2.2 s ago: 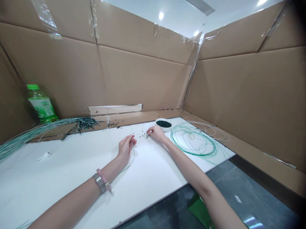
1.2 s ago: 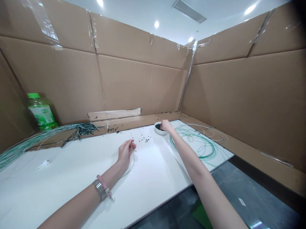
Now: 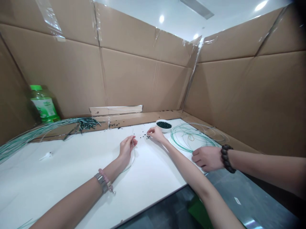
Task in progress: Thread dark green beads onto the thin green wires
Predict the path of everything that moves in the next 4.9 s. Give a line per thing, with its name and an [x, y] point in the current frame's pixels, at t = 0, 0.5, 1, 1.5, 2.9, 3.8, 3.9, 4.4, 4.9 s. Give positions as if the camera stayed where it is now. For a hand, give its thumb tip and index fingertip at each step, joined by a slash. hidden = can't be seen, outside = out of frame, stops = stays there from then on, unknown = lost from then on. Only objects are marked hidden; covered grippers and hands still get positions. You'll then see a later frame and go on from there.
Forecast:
thin green wire: [132, 163] [132, 164] [132, 164] [134, 164] [136, 166] [141, 161] [143, 161] [143, 159] [127, 143]
left hand: [134, 136]/[134, 137] [134, 136]/[134, 138] [136, 136]/[136, 137] [140, 136]/[140, 141] [137, 132]/[136, 135] [133, 134]/[132, 135] [134, 135]/[133, 135] [137, 130]/[136, 133] [112, 97]/[114, 99]
right hand: [146, 133]/[147, 133] [147, 133]/[148, 133] [138, 131]/[136, 130] [138, 132]/[137, 133] [137, 133]/[137, 136] [145, 127]/[145, 130] [144, 128]/[145, 130] [143, 127]/[144, 130] [119, 97]/[120, 100]

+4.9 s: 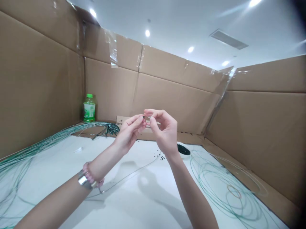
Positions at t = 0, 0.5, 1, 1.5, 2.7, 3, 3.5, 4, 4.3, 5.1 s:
thin green wire: [151, 163] [145, 162] [146, 164] [145, 166] [148, 172] [147, 171] [140, 170] [152, 170] [158, 165] [161, 165]
dark green bead: [144, 117] [144, 118] [146, 120] [145, 119] [146, 121] [145, 122] [156, 142] [162, 147] [165, 146] hidden
left hand: [144, 117]/[145, 118] [145, 118]/[147, 120] [146, 121]/[145, 122] [145, 119]/[145, 121] [146, 122]/[146, 123] [145, 121]/[145, 124] [138, 117]/[138, 120] [144, 121]/[146, 123] [153, 157]/[151, 158] [150, 124]/[151, 126]
right hand: [151, 119]/[151, 121] [148, 122]/[147, 124] [148, 124]/[147, 125] [147, 123]/[146, 123] [149, 125]/[145, 126] [148, 124]/[147, 126] [154, 146]/[155, 145] [152, 125]/[151, 127] [155, 121]/[155, 124] [157, 122]/[157, 125]

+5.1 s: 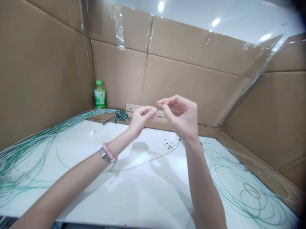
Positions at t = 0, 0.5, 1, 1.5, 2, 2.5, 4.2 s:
thin green wire: [165, 155] [157, 154] [159, 154] [158, 152] [159, 155] [160, 159] [178, 157]
left hand: [157, 111]/[158, 113] [154, 103]/[158, 108] [156, 106]/[156, 108] [155, 106]/[156, 108] [157, 108]/[157, 109] [155, 108]/[155, 110] [169, 146]/[167, 146]
right hand: [164, 107]/[164, 110] [159, 109]/[160, 113] [159, 112]/[159, 113] [158, 110]/[157, 112] [159, 113]/[161, 116] [158, 112]/[154, 115] [172, 109]/[175, 117]

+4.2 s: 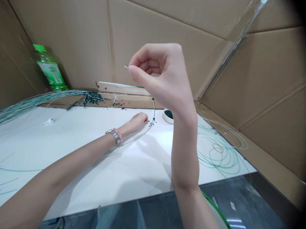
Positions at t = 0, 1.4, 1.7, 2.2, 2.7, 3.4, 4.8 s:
thin green wire: [145, 132] [105, 139] [104, 140] [105, 141] [102, 140] [106, 142] [108, 140]
left hand: [149, 123]/[148, 124] [95, 61]/[82, 58] [98, 64]/[82, 57] [99, 65]/[99, 61] [97, 60]/[100, 67] [84, 47]/[95, 64] [94, 56]/[104, 68]
right hand: [132, 69]/[135, 79] [103, 73]/[96, 72] [103, 74]/[93, 72] [98, 61]/[92, 64] [94, 52]/[90, 61] [106, 60]/[93, 62] [112, 59]/[100, 74]

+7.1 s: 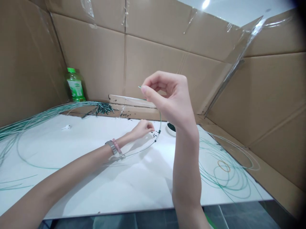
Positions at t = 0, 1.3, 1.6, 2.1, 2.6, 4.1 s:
thin green wire: [147, 148] [118, 136] [120, 133] [118, 129] [121, 121] [117, 136]
left hand: [156, 129]/[154, 131] [116, 74]/[125, 83] [114, 73]/[122, 82] [119, 80]/[121, 83] [122, 80]/[125, 80] [122, 83]/[120, 79]
right hand: [146, 88]/[146, 96] [124, 90]/[120, 88] [123, 90]/[118, 87] [123, 88]/[117, 89] [127, 87]/[119, 85] [125, 80]/[126, 85]

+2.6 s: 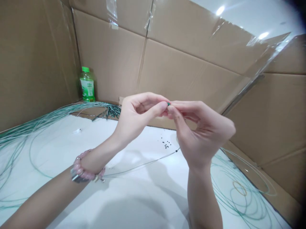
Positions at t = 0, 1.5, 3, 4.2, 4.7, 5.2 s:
thin green wire: [167, 156] [164, 176] [163, 165] [161, 168] [152, 161] [159, 164]
left hand: [168, 104]/[169, 104] [169, 110]/[169, 104] [165, 102]/[162, 106] [166, 106]/[164, 110] [165, 106]/[163, 109] [162, 102]/[160, 107]
right hand: [171, 112]/[168, 112] [171, 105]/[171, 111] [179, 107]/[173, 107] [171, 112]/[164, 114] [166, 111]/[166, 108] [168, 125]/[169, 128]

